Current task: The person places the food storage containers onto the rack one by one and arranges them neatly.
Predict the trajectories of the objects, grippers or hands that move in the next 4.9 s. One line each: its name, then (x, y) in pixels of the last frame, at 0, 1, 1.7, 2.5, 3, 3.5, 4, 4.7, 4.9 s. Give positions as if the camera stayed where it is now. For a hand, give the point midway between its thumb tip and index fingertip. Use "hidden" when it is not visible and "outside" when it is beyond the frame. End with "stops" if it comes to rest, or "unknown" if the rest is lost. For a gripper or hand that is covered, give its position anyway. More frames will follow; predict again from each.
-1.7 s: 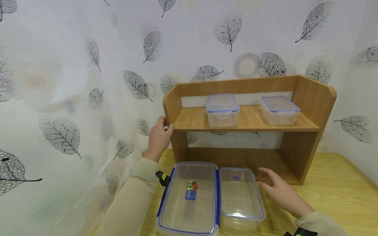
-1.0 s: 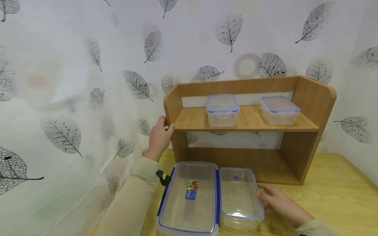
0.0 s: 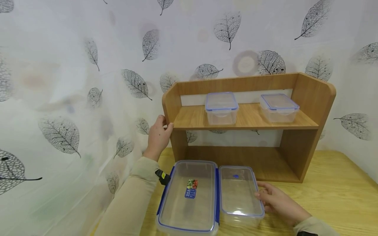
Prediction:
medium clear container with thin blue seal: (240, 193) (251, 189) (253, 186) (252, 186) (251, 186) (255, 183) (258, 180) (262, 174) (264, 171)
right hand: (256, 188) (266, 183) (272, 176) (245, 209) (246, 208) (249, 202) (251, 198) (256, 193) (258, 190)

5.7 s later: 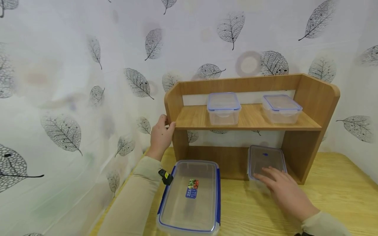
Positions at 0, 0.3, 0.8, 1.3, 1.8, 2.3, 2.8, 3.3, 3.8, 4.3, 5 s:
medium clear container with thin blue seal: (268, 168) (268, 166) (269, 164) (270, 163) (272, 161) (273, 161) (273, 161) (274, 160) (276, 157) stops
right hand: (262, 182) (263, 180) (265, 178) (267, 177) (271, 174) (274, 179) (275, 183) (274, 181) (277, 178) stops

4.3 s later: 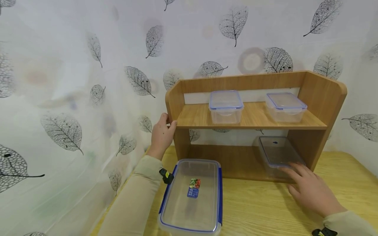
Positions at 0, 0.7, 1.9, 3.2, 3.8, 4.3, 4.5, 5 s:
large clear container with blue clips and label: (192, 197) (192, 197) (192, 197) (191, 197) (192, 197) (195, 195) (198, 193) (202, 190)
right hand: (284, 177) (282, 178) (245, 184) (220, 189) (218, 190) (221, 189) (224, 187) (227, 182)

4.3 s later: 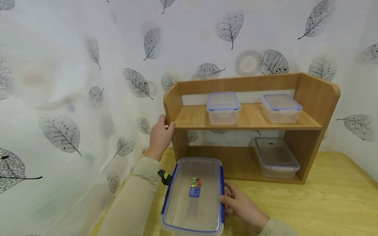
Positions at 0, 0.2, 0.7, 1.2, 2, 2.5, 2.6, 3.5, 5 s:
large clear container with blue clips and label: (194, 195) (197, 194) (200, 191) (201, 189) (201, 189) (201, 189) (201, 190) (202, 187) (204, 175)
right hand: (219, 189) (222, 188) (225, 183) (227, 180) (208, 216) outside outside (203, 235) (208, 211)

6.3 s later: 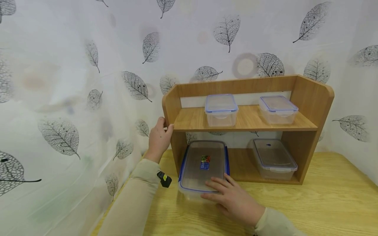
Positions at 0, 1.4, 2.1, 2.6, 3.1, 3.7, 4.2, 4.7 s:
large clear container with blue clips and label: (204, 170) (206, 164) (206, 162) stops
right hand: (208, 200) (209, 189) (209, 186) (211, 191) (214, 195) (214, 192) (214, 190) (213, 188)

